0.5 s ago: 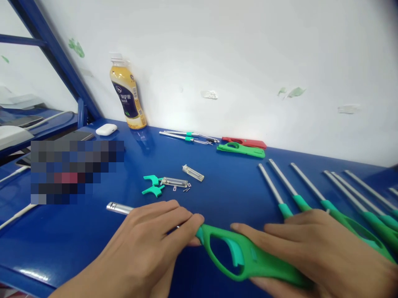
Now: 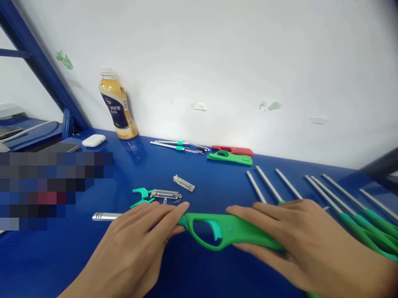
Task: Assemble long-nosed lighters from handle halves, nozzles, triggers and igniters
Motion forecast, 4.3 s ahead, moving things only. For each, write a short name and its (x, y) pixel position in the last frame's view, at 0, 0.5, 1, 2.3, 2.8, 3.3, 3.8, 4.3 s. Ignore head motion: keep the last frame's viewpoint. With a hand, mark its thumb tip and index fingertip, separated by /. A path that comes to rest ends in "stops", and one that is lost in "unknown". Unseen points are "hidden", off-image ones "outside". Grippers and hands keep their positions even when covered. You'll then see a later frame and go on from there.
green long-nosed lighter body with metal nozzle: (221, 230) (222, 230) (215, 226) (210, 243) (203, 240) (202, 249) (201, 251) (198, 252)
left hand: (165, 221)/(190, 208) (181, 227)/(194, 209) (177, 230)/(194, 212) unknown
right hand: (239, 242)/(229, 219) (236, 235)/(230, 218) (247, 230)/(254, 243) (235, 238)/(223, 253) (226, 243)/(222, 215) (230, 243)/(231, 242) (232, 260)/(231, 235) (230, 240)/(223, 240)

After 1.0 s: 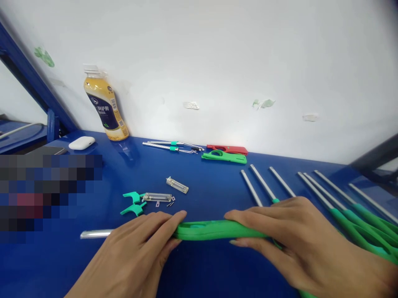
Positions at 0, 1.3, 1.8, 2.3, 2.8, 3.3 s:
green long-nosed lighter body with metal nozzle: (208, 230) (203, 250) (196, 246) (196, 255) (195, 256) (192, 257)
right hand: (241, 233)/(248, 246) (227, 245)/(216, 259) (220, 248)/(216, 218) (224, 247)/(226, 244) (226, 265)/(226, 237) (225, 242)/(219, 242)

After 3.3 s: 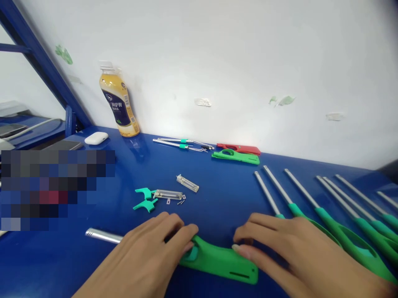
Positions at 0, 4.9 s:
green long-nosed lighter body with metal nozzle: (204, 257) (187, 249)
left hand: (182, 234)/(196, 235) (245, 255)/(253, 269)
right hand: (238, 245)/(230, 244) (299, 259)/(279, 258)

